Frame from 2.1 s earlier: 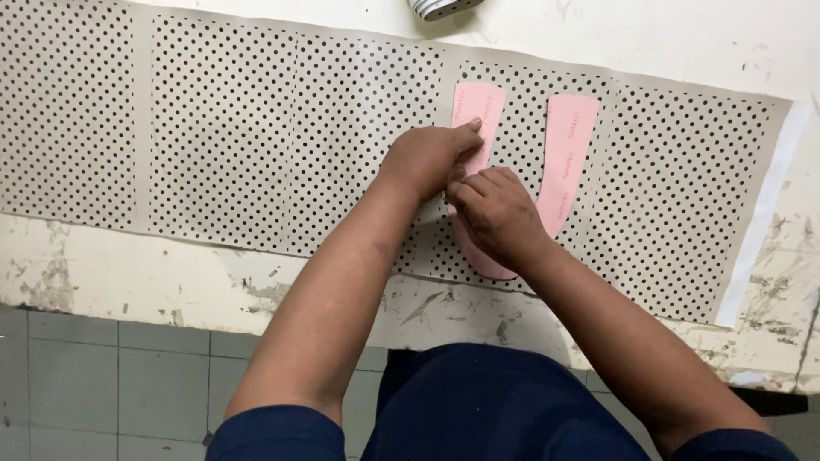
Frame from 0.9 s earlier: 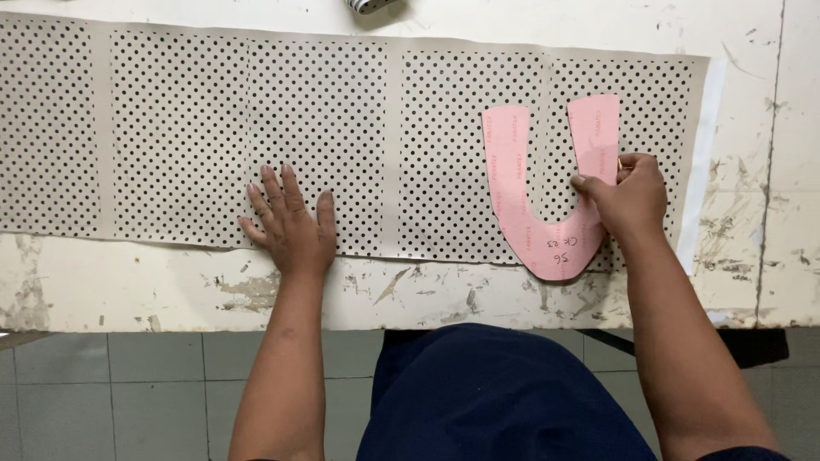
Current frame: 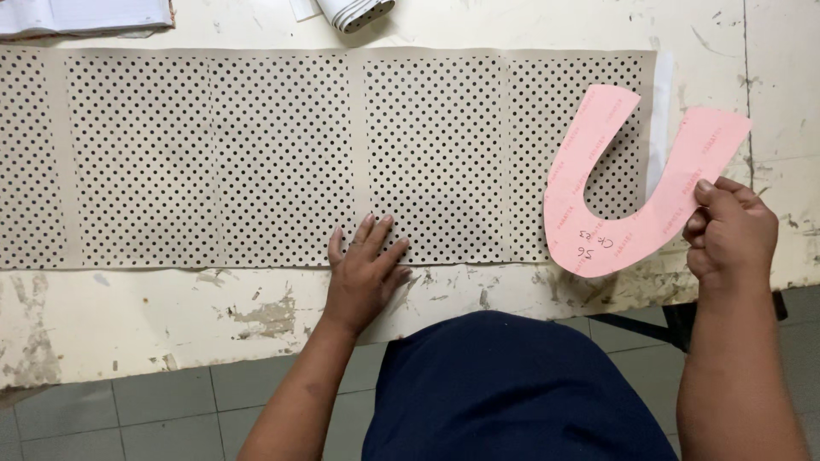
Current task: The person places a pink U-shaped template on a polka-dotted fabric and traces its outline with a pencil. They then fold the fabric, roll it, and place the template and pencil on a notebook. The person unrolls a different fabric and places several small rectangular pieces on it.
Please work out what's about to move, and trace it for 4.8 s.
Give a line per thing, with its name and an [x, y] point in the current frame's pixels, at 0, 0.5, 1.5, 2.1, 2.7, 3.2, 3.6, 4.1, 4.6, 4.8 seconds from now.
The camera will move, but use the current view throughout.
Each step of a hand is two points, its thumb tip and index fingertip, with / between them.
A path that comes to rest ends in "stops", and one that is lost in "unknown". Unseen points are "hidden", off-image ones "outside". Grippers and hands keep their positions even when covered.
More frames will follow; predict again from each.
pink U-shaped template: [602, 238] [678, 75] [558, 98] [564, 112] stops
polka-dotted fabric strip: [215, 159] [228, 159] [241, 147] stops
left hand: [406, 272]/[403, 246] [393, 261]/[392, 256] [506, 243]/[490, 177] [507, 248]/[498, 193] [503, 247]/[499, 206] [503, 246]/[499, 205] [501, 250]/[498, 204] [499, 249]/[497, 202] [500, 249]/[498, 209] [500, 251]/[499, 210]
right hand: [703, 187]/[710, 181] outside/[802, 153] [613, 177]/[616, 163] [613, 195]/[618, 180] [609, 197]/[614, 181] [609, 198]/[614, 185] [612, 213]/[612, 180] stops

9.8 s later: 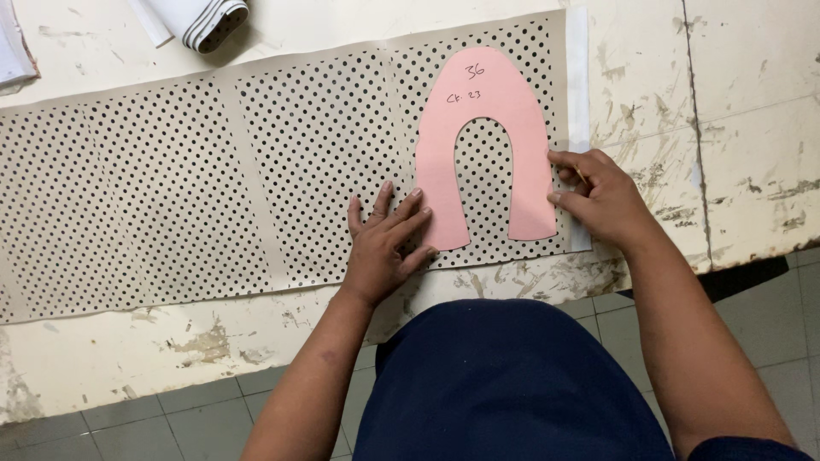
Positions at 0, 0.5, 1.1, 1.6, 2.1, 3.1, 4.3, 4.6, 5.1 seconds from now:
pink U-shaped template: [480, 97] [482, 97] [481, 95] [481, 92] [488, 91] [495, 68] [484, 94] stops
thin yellow pencil: [576, 175] [577, 174] [572, 171] [503, 200] [437, 229] [435, 119] [583, 122] [587, 225] [587, 241]
left hand: [435, 252]/[429, 213] [433, 238]/[428, 209] [508, 239]/[501, 183] [514, 235]/[505, 175] [533, 207]/[533, 168] [522, 236]/[524, 175] [521, 238]/[520, 176] [517, 238]/[517, 177] [511, 220]/[514, 176]
right hand: [553, 200]/[552, 159] [552, 199]/[551, 158] [550, 197]/[552, 154] [480, 175]/[472, 168] [429, 241]/[429, 234] [434, 121]/[436, 121] [565, 127]/[569, 121] [578, 226]/[577, 219] [576, 242]/[576, 233]

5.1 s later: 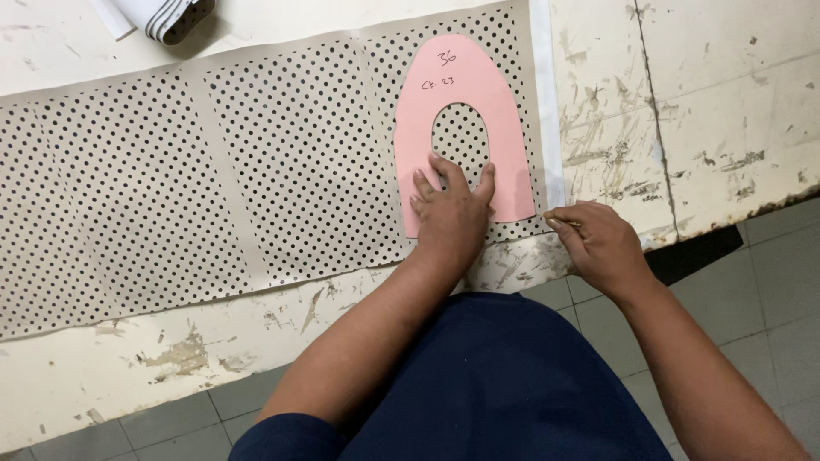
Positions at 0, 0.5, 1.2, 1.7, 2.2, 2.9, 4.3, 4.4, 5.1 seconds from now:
thin yellow pencil: [564, 222] [528, 228] [523, 232] [513, 214] [516, 147] [507, 101] [460, 147] [460, 176] [482, 232]
left hand: [490, 206]/[490, 164] [490, 210]/[488, 165] [445, 204]/[454, 165] [420, 207]/[425, 183] [422, 203]/[426, 190] [423, 208]/[427, 198] [424, 204]/[426, 197] [427, 208]/[425, 196] [429, 210]/[414, 193]
right hand: [553, 223]/[553, 215] [522, 233]/[521, 225] [515, 234]/[508, 224] [503, 217]/[503, 210] [503, 152]/[506, 148] [494, 104]/[496, 103] [452, 152]/[448, 147] [456, 182]/[453, 175] [478, 237]/[472, 228]

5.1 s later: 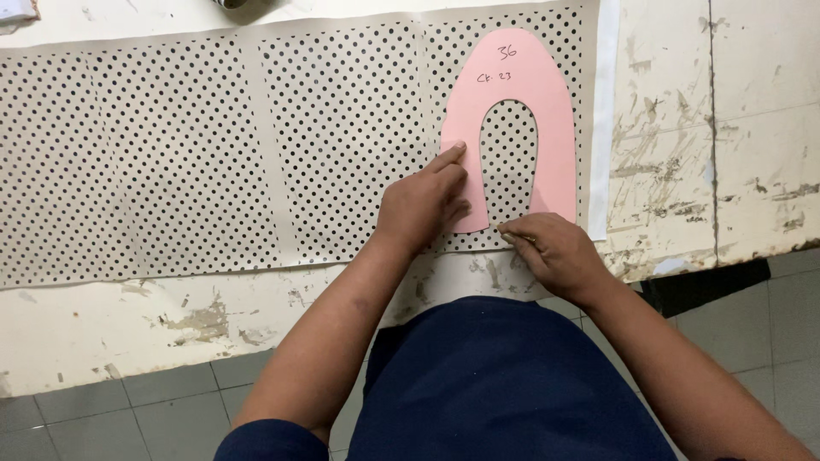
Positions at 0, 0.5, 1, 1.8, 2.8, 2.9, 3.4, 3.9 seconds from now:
pink U-shaped template: [509, 79] [508, 79] [508, 80] [458, 101] [370, 133] stops
thin yellow pencil: [516, 234] [486, 244] [491, 244] [557, 203] [562, 43] [560, 44] [558, 49] [563, 107]
left hand: [464, 206]/[452, 187] [464, 205]/[452, 184] [465, 205]/[452, 185] [409, 205]/[397, 182] [321, 219]/[301, 202] stops
right hand: [512, 238]/[506, 229] [476, 248]/[470, 238] [482, 251]/[476, 239] [545, 206]/[533, 202] [528, 40]/[533, 38] [528, 43]/[531, 40] [527, 51]/[529, 47] [533, 102]/[529, 94]

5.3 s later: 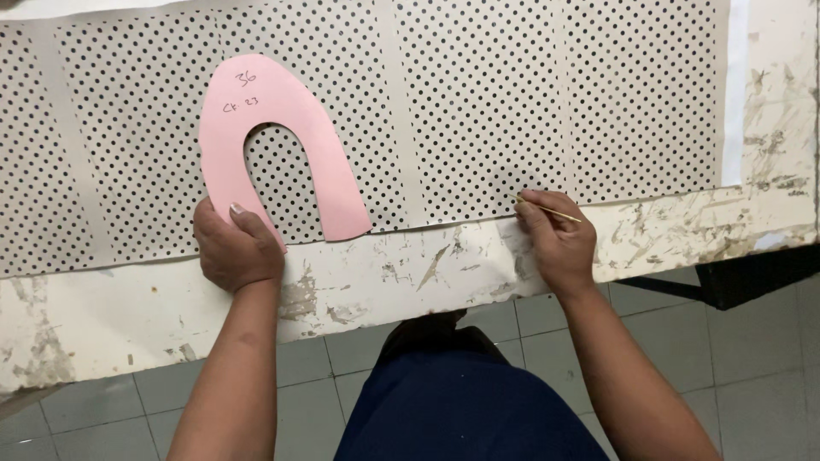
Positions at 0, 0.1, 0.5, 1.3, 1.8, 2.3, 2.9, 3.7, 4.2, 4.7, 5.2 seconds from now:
pink U-shaped template: [259, 104] [259, 103] [262, 101] [267, 99] [297, 115] [170, 130] [177, 144] [176, 140] [127, 133] [66, 150] [73, 149]
thin yellow pencil: [551, 210] [543, 218] [543, 215] [563, 203] [581, 193] [448, 145] [366, 31] [373, 80] [347, 180] [308, 213] [279, 248]
left hand: [238, 211]/[210, 200] [238, 208]/[211, 197] [239, 207]/[211, 195] [243, 207]/[212, 195] [253, 212]/[243, 196] [119, 225]/[101, 209] [123, 234]/[96, 220] [123, 232]/[100, 220] [84, 237]/[69, 225] [38, 256]/[23, 249] [47, 254]/[29, 247]
right hand: [526, 209]/[524, 197] [516, 215]/[517, 204] [512, 210]/[516, 205] [542, 192]/[547, 192] [566, 173]/[574, 177] [422, 134]/[428, 133] [337, 26]/[348, 25] [340, 72]/[351, 71] [324, 177]/[329, 173] [285, 214]/[288, 212] [258, 246]/[261, 243]

